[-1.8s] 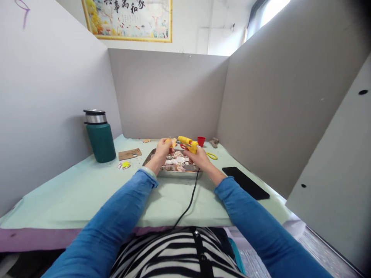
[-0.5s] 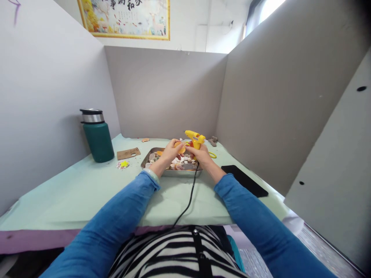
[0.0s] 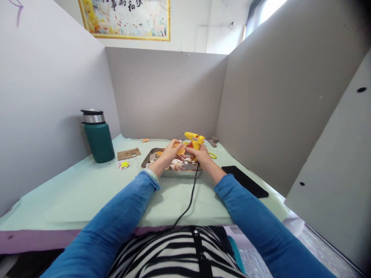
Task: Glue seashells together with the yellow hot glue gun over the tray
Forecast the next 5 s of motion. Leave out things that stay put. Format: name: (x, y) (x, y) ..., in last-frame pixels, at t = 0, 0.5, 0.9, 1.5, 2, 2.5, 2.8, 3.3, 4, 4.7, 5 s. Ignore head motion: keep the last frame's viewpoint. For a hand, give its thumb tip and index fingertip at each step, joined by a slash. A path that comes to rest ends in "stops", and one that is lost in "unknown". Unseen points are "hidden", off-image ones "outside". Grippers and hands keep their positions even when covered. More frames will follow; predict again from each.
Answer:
yellow hot glue gun: (196, 140) (197, 139) (193, 141) stops
orange seashell craft piece: (180, 149) (177, 146) (172, 144) stops
left hand: (185, 143)/(182, 144) (182, 140)/(180, 142) (178, 138)/(173, 141) stops
right hand: (186, 148)/(189, 146) (187, 144)/(189, 146) (184, 147)/(187, 152) (182, 149)/(185, 155) (182, 148)/(185, 154) (181, 149)/(184, 155) (182, 150)/(184, 154) stops

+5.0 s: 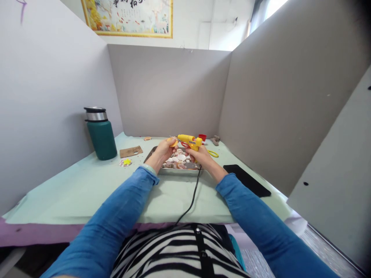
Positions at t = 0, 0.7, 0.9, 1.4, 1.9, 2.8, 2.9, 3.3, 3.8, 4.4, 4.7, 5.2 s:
yellow hot glue gun: (192, 141) (198, 137) stops
orange seashell craft piece: (173, 143) (179, 145) (180, 146) (183, 147) stops
left hand: (179, 138)/(176, 141) (187, 140)/(182, 143) (188, 142)/(184, 143) (189, 143)/(185, 144) (191, 144)/(187, 146) (189, 143)/(186, 145) (190, 143)/(186, 145) (188, 141)/(187, 145) (189, 143)/(187, 145) stops
right hand: (186, 150)/(185, 150) (188, 144)/(190, 144) stops

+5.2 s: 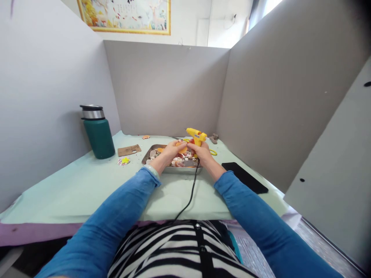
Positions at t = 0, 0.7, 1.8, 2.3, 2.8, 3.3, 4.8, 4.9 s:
yellow hot glue gun: (197, 136) (197, 136) (197, 137) (196, 137) (197, 137) hidden (190, 140) (190, 140)
orange seashell craft piece: (182, 148) (182, 147) (182, 147) (181, 147) (181, 146) (176, 144) (171, 141) (171, 141)
left hand: (189, 143)/(187, 145) (189, 143)/(186, 145) (189, 143)/(185, 145) (189, 142)/(185, 144) (189, 141)/(185, 143) (185, 138)/(181, 142) (175, 137)/(174, 138) (175, 138)/(175, 139)

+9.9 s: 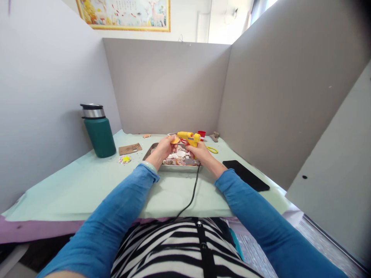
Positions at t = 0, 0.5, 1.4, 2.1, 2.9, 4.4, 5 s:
yellow hot glue gun: (191, 137) (190, 138) (198, 134) stops
orange seashell craft piece: (175, 140) (173, 140) (182, 145) stops
left hand: (178, 137)/(177, 138) (175, 133)/(174, 137) (187, 140)/(183, 144) (189, 142)/(184, 147) (188, 142)/(184, 146) (189, 140)/(186, 143) (189, 140)/(185, 142)
right hand: (187, 148)/(186, 146) (187, 149)/(185, 146) (187, 141)/(190, 140) stops

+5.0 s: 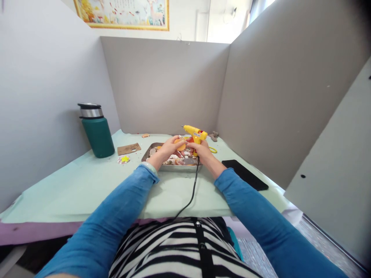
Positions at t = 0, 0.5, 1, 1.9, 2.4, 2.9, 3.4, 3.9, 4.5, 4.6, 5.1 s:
yellow hot glue gun: (197, 134) (196, 134) (194, 135) (195, 135) (194, 135) (194, 135) (195, 135) (195, 135) (190, 138) stops
orange seashell craft piece: (180, 144) (180, 144) (179, 145) (179, 145) (178, 144) (178, 144) (179, 144) (178, 144) (172, 142) stops
left hand: (188, 140)/(185, 142) (188, 141)/(184, 142) (189, 141)/(183, 144) (188, 139)/(184, 144) (185, 137)/(184, 143) (185, 137)/(182, 144) (185, 135)/(184, 145) (185, 138)/(183, 142) (179, 135)/(177, 138) (178, 135)/(176, 138) (175, 137)/(173, 137)
right hand: (187, 145)/(188, 141) (187, 145)/(188, 141) (185, 147)/(187, 142) (186, 147)/(187, 141) (185, 147)/(186, 141) (185, 147)/(186, 142) (186, 146)/(187, 142) (184, 143)/(187, 142) (184, 148)/(185, 147) stops

